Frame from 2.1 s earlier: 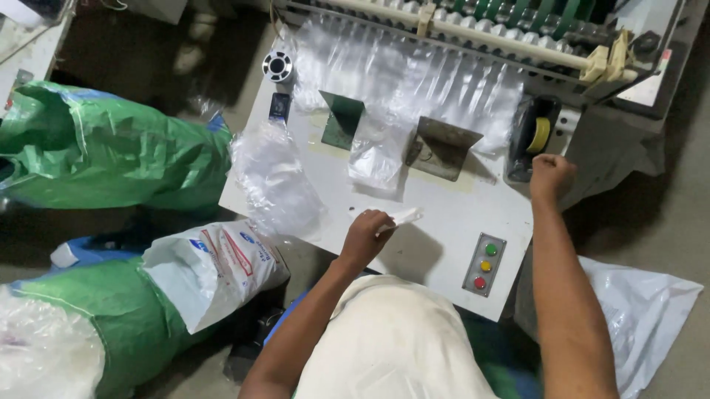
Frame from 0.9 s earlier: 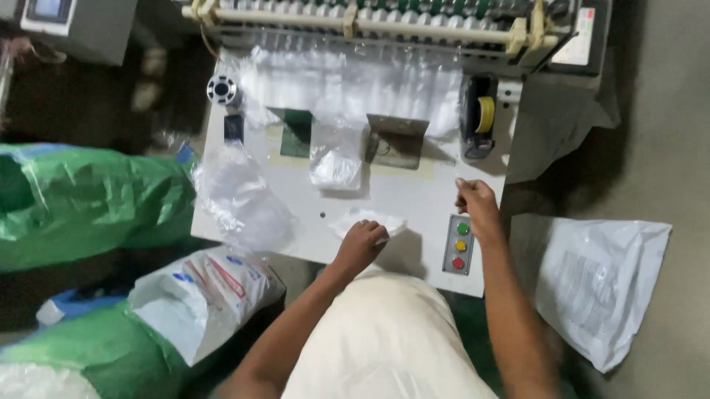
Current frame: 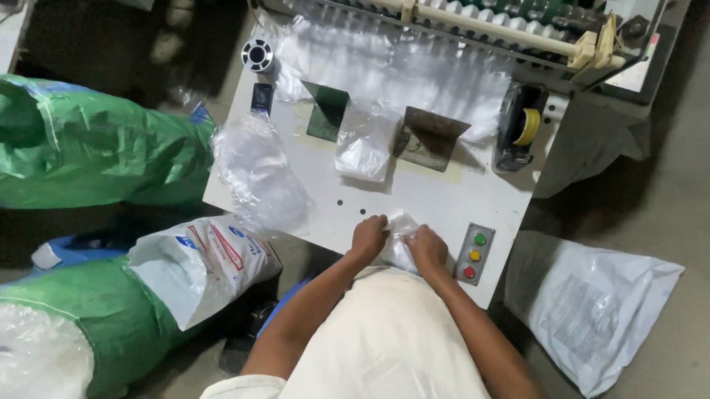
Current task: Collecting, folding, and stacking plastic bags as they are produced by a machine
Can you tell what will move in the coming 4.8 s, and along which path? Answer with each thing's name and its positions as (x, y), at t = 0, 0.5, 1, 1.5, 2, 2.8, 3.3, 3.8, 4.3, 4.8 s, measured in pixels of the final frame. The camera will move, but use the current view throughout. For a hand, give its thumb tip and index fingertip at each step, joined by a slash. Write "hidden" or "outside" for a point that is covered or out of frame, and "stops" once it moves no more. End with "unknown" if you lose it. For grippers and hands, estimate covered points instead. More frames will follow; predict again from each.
folded packet of clear plastic bags: (399, 242) (383, 199) (373, 127) (365, 143) stops
bundle of clear plastic bags: (449, 86) (449, 86) (449, 86) (449, 86) (449, 86) (456, 109) (521, 149) (440, 228) (406, 262) (421, 202)
bundle of clear plastic bags: (336, 62) (336, 62) (336, 62) (336, 62) (336, 62) (326, 65) (384, 174) (415, 189) stops
left hand: (388, 234)/(386, 228) (326, 162)/(335, 160) (362, 143)/(347, 134) (282, 117)/(274, 108) (278, 124)/(261, 110) (290, 51)/(283, 73) (377, 174)/(377, 168) (387, 225)/(373, 174) (384, 263)/(378, 234) (401, 215)/(381, 206)
right hand: (406, 240)/(417, 239) (399, 196)/(405, 201) (374, 145)/(388, 160) (400, 169)/(404, 176) (412, 187)/(411, 194) (480, 121)/(496, 131) (517, 169)/(552, 165) (451, 259)/(472, 246) (423, 250)/(402, 246) (416, 215)/(419, 209)

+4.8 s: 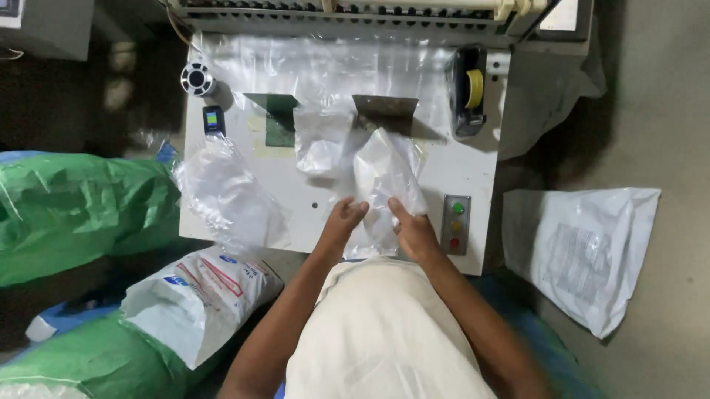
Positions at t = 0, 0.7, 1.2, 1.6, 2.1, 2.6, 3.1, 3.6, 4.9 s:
bundle of clear plastic bags: (387, 183) (380, 195) (366, 205) (322, 212) (334, 224) (358, 205) (389, 234) hidden hidden
bundle of clear plastic bags: (383, 231) (383, 231) (383, 231) (383, 231) (383, 231) (383, 231) (383, 231) (402, 208) (405, 195)
single clear plastic bag: hidden hidden (233, 197) (263, 199) (327, 206) (353, 207) (389, 234) hidden hidden
left hand: (368, 200)/(351, 197) (320, 278)/(316, 255) (261, 233)/(258, 232) (291, 204)/(291, 209) (318, 188)/(324, 197) (386, 209)/(385, 210) (360, 189)/(336, 190) (377, 253)/(364, 250) (380, 221)/(369, 209)
right hand: (383, 197)/(387, 190) (374, 212)/(380, 197) (353, 214)/(370, 197) (317, 223)/(329, 205) (332, 224)/(338, 210) (380, 214)/(372, 207) (418, 197)/(428, 184) (420, 217)/(413, 205) (412, 215)/(417, 206)

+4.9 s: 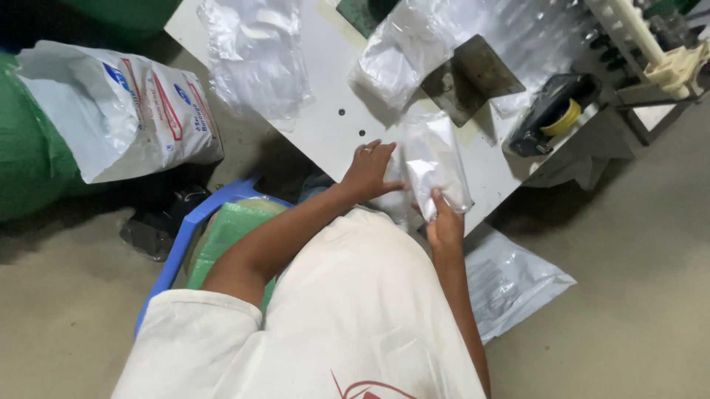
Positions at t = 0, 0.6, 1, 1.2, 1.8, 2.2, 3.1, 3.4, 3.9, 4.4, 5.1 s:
bundle of clear plastic bags: (430, 166) (402, 166) (393, 164) (382, 170) (388, 169) (386, 156) (364, 144) (402, 175) (414, 191) (419, 223) (419, 224)
single clear plastic bag: hidden hidden hidden hidden (262, 43) (261, 34) (317, 109) (383, 153) (391, 178) (409, 169) (403, 185)
left hand: (399, 174)/(394, 155) (380, 170)/(383, 142) (368, 175)/(378, 149) (361, 173)/(373, 151) (283, 97)/(273, 92) (285, 84)/(281, 83) (361, 108)/(354, 110) (378, 121)/(372, 124) (389, 141)/(383, 146) (423, 194)/(422, 190) (431, 188)/(423, 186)
right hand: (434, 190)/(441, 185) (411, 177)/(428, 164) (396, 160)/(423, 164) (377, 165)/(402, 164) (393, 178)/(402, 174) (387, 166)/(402, 166) (364, 155)/(383, 146) (402, 186)/(414, 186) (400, 207)/(412, 201) (421, 229)/(427, 226) (416, 225)/(420, 219)

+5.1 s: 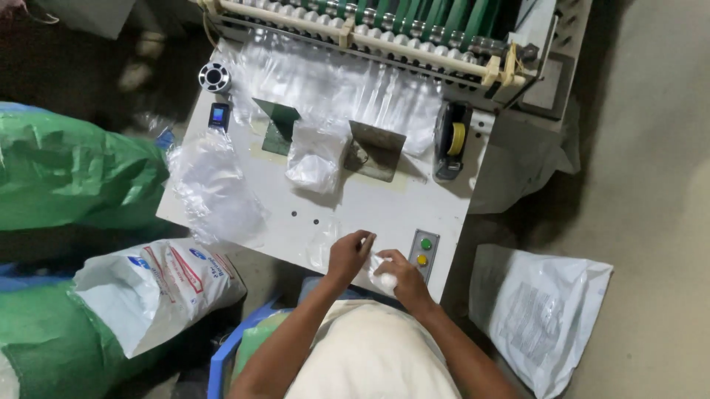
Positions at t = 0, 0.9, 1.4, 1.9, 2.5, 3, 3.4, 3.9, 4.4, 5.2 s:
bundle of clear plastic bags: (383, 273) (393, 255) (369, 229) (362, 236) (348, 244) (345, 257) (352, 254) (352, 221) stops
single clear plastic bag: (353, 246) (370, 231) (369, 226) (364, 237) hidden hidden hidden hidden hidden hidden
left hand: (375, 238)/(372, 238) (370, 230)/(371, 229) (383, 234)/(383, 233) (370, 246)/(369, 222) (345, 231)/(348, 230) (349, 236)/(346, 236) (352, 239)/(347, 235) (350, 229)/(347, 223) (363, 233)/(362, 232) (369, 245)/(371, 243)
right hand: (381, 274)/(379, 268) (407, 259)/(397, 248) (394, 233)/(386, 232) (391, 221)/(396, 217) (356, 248)/(360, 222) (359, 238)/(363, 239) (365, 238)/(368, 228) (452, 154)/(454, 165) (452, 181)/(452, 192) (399, 212)/(398, 226)

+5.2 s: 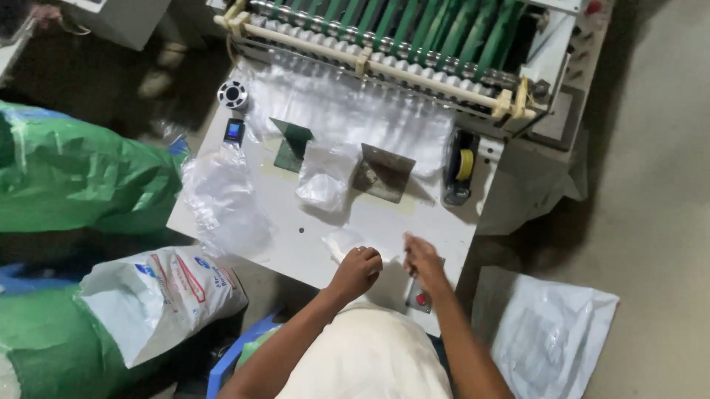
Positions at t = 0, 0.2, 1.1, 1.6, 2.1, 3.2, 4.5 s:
bundle of clear plastic bags: (357, 248) (363, 249) (347, 238) (334, 162) (333, 167) (326, 174) (326, 174)
bundle of clear plastic bags: (405, 127) (405, 127) (405, 127) (405, 127) (405, 127) (403, 135) (402, 294)
bundle of clear plastic bags: (305, 102) (305, 102) (305, 102) (305, 102) (305, 102) (299, 107) (371, 219)
left hand: (376, 269)/(378, 267) (379, 265)/(381, 262) (311, 199)/(315, 203) (324, 176)/(307, 160) (325, 182)/(312, 167) (256, 85)/(259, 103) (371, 289)/(357, 300)
right hand: (407, 238)/(406, 252) (391, 253)/(395, 269) (359, 236)/(367, 238) (344, 190)/(349, 193) (341, 182)/(348, 190) (428, 150)/(444, 151) (408, 284)/(402, 268)

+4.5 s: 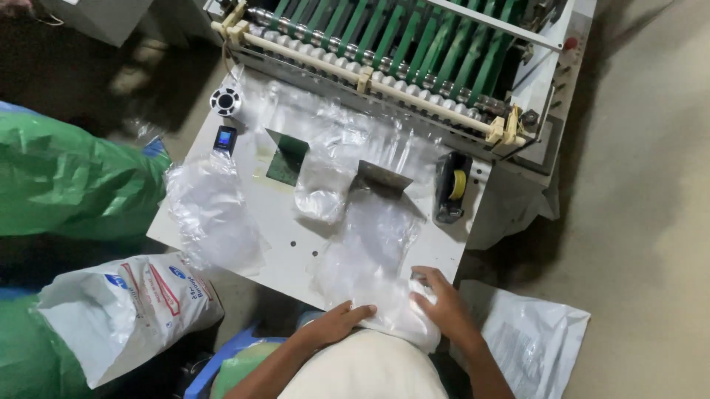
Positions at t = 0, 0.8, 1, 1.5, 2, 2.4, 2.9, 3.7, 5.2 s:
bundle of clear plastic bags: (405, 314) (380, 264) (363, 277) (366, 267) (341, 266) (342, 265) (314, 253) (308, 286) hidden
bundle of clear plastic bags: (368, 246) (368, 246) (368, 246) (368, 246) (368, 246) (368, 246) (368, 246) (368, 246) (367, 295)
single clear plastic bag: hidden hidden hidden hidden (215, 212) (216, 213) (229, 217) (312, 266) hidden
left hand: (374, 308)/(356, 318) (377, 269)/(365, 270) (367, 269)/(367, 267) (270, 380)/(291, 374) (235, 243)/(237, 252) (244, 245)/(240, 246) (264, 237)/(263, 239) (323, 275)/(323, 270) (337, 311)/(346, 314)
right hand: (409, 302)/(402, 286) (384, 282)/(384, 272) (381, 288)/(395, 266) (363, 271)/(375, 261) (338, 272)/(364, 264) (340, 267)/(365, 259) (310, 269)/(333, 260) (324, 283)/(327, 273) (392, 310)/(388, 295)

